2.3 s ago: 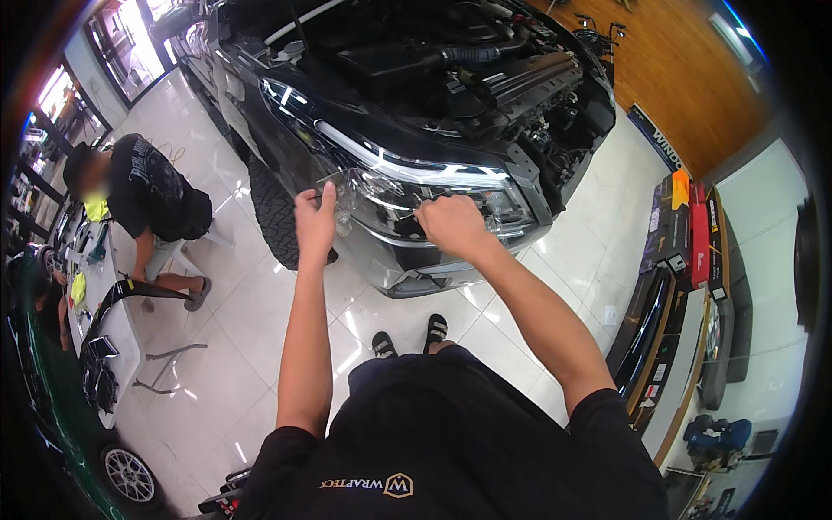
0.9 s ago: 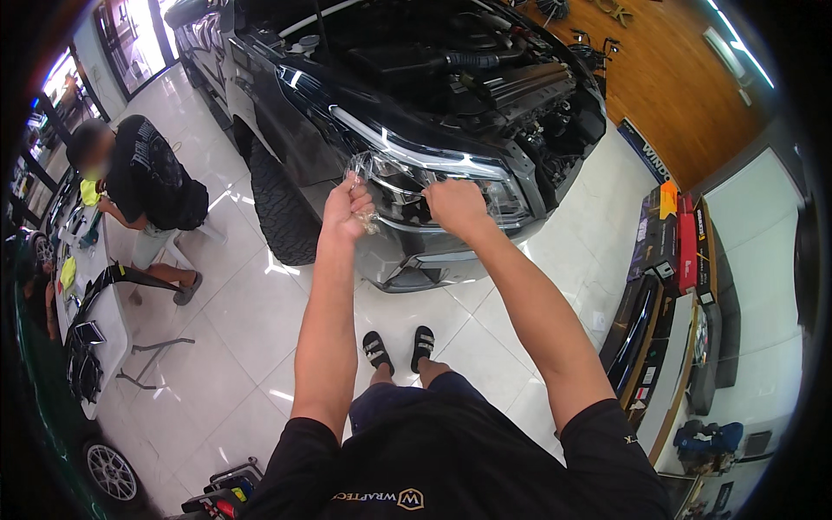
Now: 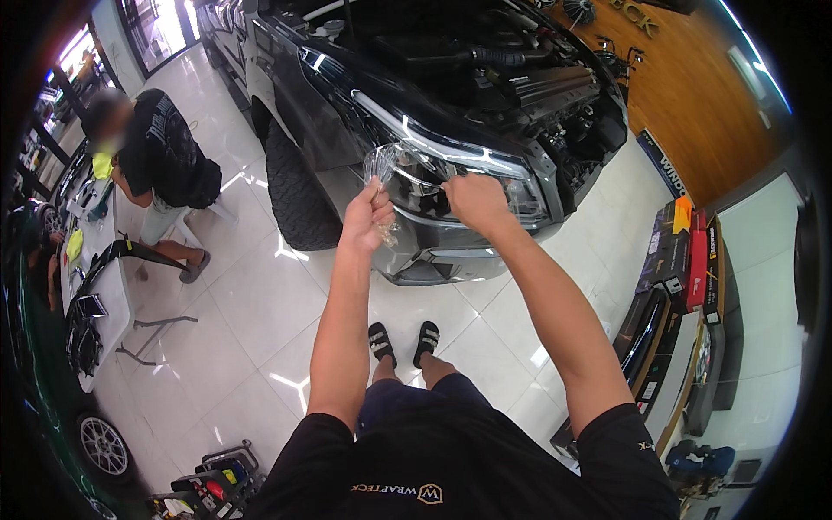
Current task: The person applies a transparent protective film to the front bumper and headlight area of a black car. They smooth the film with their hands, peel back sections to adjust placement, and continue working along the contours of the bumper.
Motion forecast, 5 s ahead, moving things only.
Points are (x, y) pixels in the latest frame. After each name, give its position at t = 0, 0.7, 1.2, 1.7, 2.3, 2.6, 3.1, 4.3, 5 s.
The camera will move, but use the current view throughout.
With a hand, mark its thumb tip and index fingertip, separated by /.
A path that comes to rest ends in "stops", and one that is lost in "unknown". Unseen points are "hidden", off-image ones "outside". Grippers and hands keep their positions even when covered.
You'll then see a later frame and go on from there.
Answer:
transparent protective film: (400, 169) (402, 171) (402, 173) (404, 170) (401, 168) (404, 172) (431, 168) (422, 172) (419, 181)
left hand: (375, 176)/(379, 189) (380, 186)/(384, 199) (379, 192)/(380, 207) (374, 195)/(375, 212) (295, 181)/(310, 192) (389, 200)/(368, 150) (403, 165)/(415, 148) (408, 177)/(418, 172) (407, 192)/(415, 187)
right hand: (444, 186)/(459, 196) (446, 187)/(462, 198) (446, 187)/(460, 197) (443, 188)/(456, 200) (443, 185)/(447, 191) (440, 184)/(443, 193) (455, 182)/(467, 170) (429, 187)/(428, 180) (430, 197)/(429, 193)

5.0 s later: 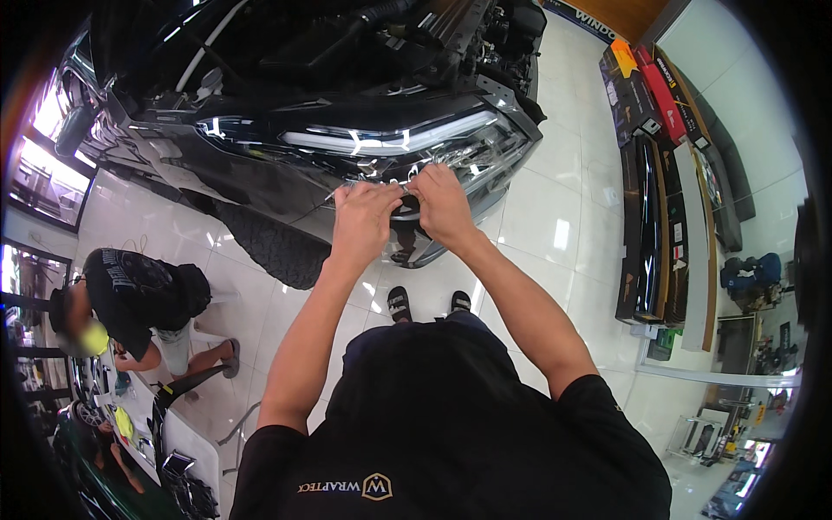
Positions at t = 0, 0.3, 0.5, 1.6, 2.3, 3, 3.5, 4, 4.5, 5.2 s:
transparent protective film: (400, 185) (404, 185) (404, 187) (409, 179) (428, 164) (431, 164) (436, 173) (433, 177) (435, 179) (447, 167)
left hand: (395, 203)/(400, 192) (398, 206)/(401, 196) (398, 208)/(401, 197) (385, 191)/(374, 160) (423, 176)/(428, 164) (434, 172)/(428, 168) (435, 188)/(431, 185) (439, 201)/(434, 197) (433, 204)/(429, 194) (420, 198)/(413, 188)
right hand: (418, 192)/(416, 190) (419, 195)/(416, 192) (421, 197)/(416, 194) (451, 181)/(444, 171) (442, 171)/(434, 164) (446, 165)/(443, 166) (448, 179)/(452, 183) (451, 192)/(455, 197) (459, 212)/(449, 187) (486, 172)/(485, 191)

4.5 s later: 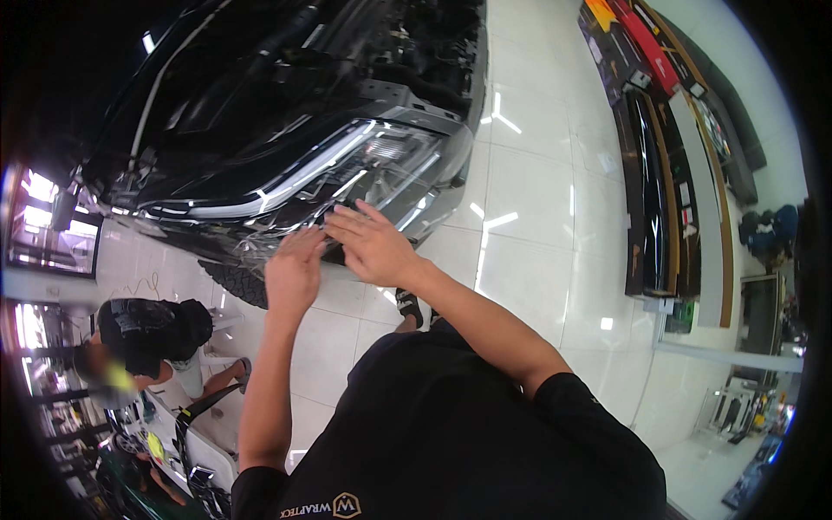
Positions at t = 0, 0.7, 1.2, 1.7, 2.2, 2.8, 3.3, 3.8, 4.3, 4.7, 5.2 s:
transparent protective film: (318, 218) (343, 196) (345, 191) (349, 188) (350, 188) (346, 191) (349, 198) (337, 208) (342, 201) (336, 201) (330, 206)
left hand: (321, 244)/(320, 233) (306, 242)/(304, 231) (305, 241)/(302, 229) (308, 240)/(305, 228) (310, 239)/(307, 225) (311, 237)/(309, 225) (317, 247)/(312, 220) (370, 254)/(389, 251) (392, 196)/(403, 193) (398, 209)/(396, 205) (393, 221)/(392, 219)
right hand: (351, 246)/(331, 225) (398, 184)/(408, 203) (396, 190)/(403, 211) (395, 196)/(403, 216) (394, 203)/(400, 226) (395, 210)/(403, 232) (392, 217)/(399, 239) (395, 222)/(401, 242) (398, 228)/(405, 244) (397, 236)/(409, 250) (397, 255)/(409, 268)

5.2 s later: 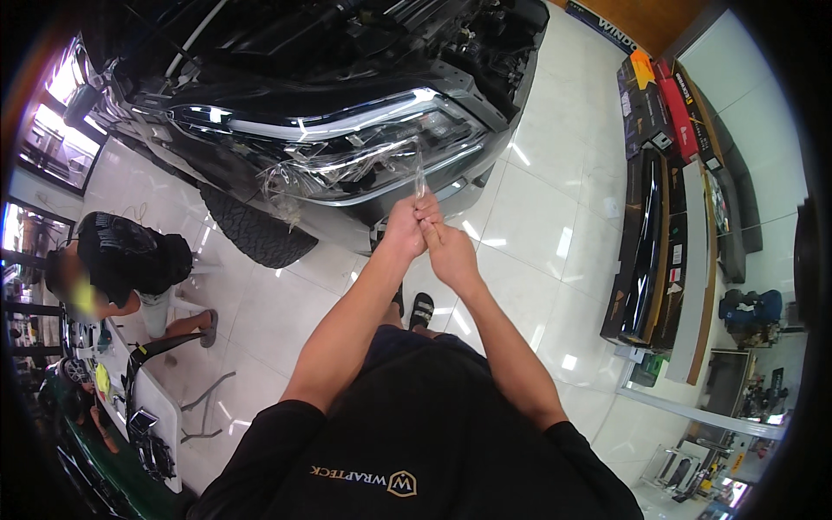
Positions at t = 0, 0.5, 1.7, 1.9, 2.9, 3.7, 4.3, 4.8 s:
transparent protective film: (370, 161) (374, 164) (367, 170) (369, 171) (361, 181) (361, 192) (358, 197) (333, 198)
left hand: (426, 193)/(426, 190) (416, 204)/(418, 200) (401, 230)/(403, 229) (401, 237)/(404, 232) (394, 254)/(395, 249) (381, 266)/(383, 261) (364, 258)/(369, 258) (343, 256)/(346, 254)
right hand: (425, 224)/(429, 242) (415, 238)/(419, 253) (405, 271)/(412, 285) (403, 275)/(412, 288) (399, 294)/(408, 307) (390, 310)/(403, 323) (384, 293)/(388, 334) (380, 181)/(355, 191)

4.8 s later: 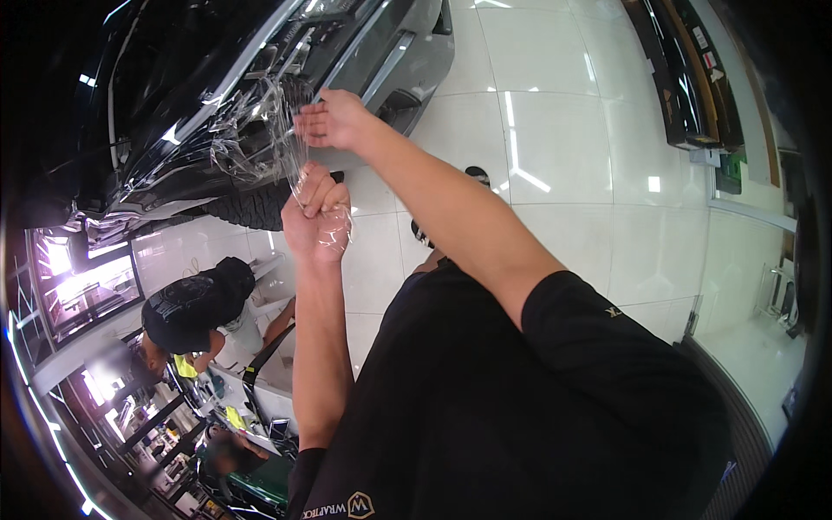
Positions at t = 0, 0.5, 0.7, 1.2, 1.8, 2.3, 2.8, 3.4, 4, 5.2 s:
transparent protective film: (276, 133) (274, 136) (270, 141) (268, 150) (267, 156) (266, 159) (265, 161) (262, 166) (262, 173) hidden
left hand: (305, 174)/(304, 170) (303, 186)/(303, 176) (301, 193)/(302, 182) (293, 208)/(293, 197) (289, 221)/(288, 209) (287, 227)/(286, 216) (285, 229)/(283, 221) (282, 236)/(281, 226) (282, 242)/(280, 233) (365, 156)/(369, 148)
right hand: (321, 88)/(305, 113) (308, 93)/(309, 114) (308, 97)/(307, 119) (306, 109)/(301, 130) (304, 117)/(300, 140) (302, 122)/(297, 146) (302, 125)/(294, 150) (301, 130)/(292, 155) (301, 134)/(294, 161) (333, 65)/(330, 84)

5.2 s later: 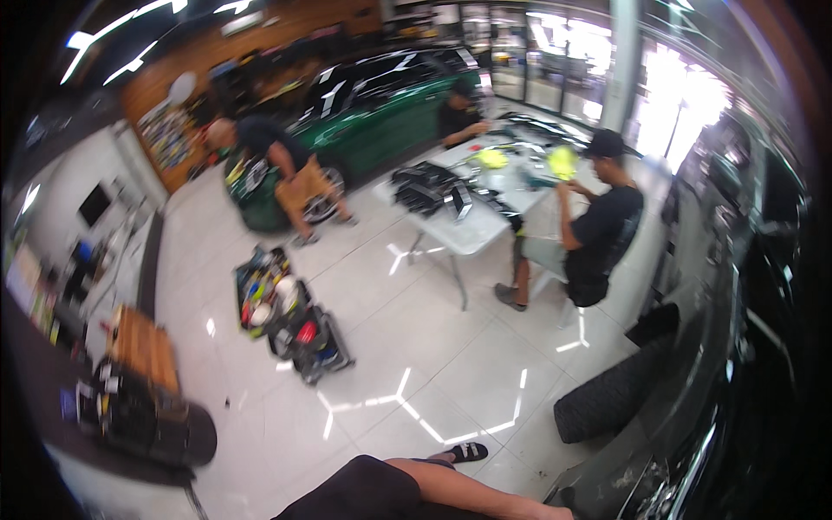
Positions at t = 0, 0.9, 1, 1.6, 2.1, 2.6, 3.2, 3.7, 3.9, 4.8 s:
transparent protective film: hidden (655, 488) (659, 490) (653, 493) (624, 517) (621, 511) (620, 503) (632, 497) (620, 508) (616, 509)
left hand: outside outside outside outside (577, 519)/(568, 516) (576, 509)/(563, 504) (577, 499)/(566, 492) (654, 501)/(657, 481) (649, 514)/(652, 494) (647, 502)/(643, 490)
right hand: outside/(619, 519) (612, 519)/outside outside outside outside (622, 518)/(623, 516) (620, 512)/(617, 507) (615, 516)/(612, 509) (617, 514)/(613, 505) outside/(611, 512)

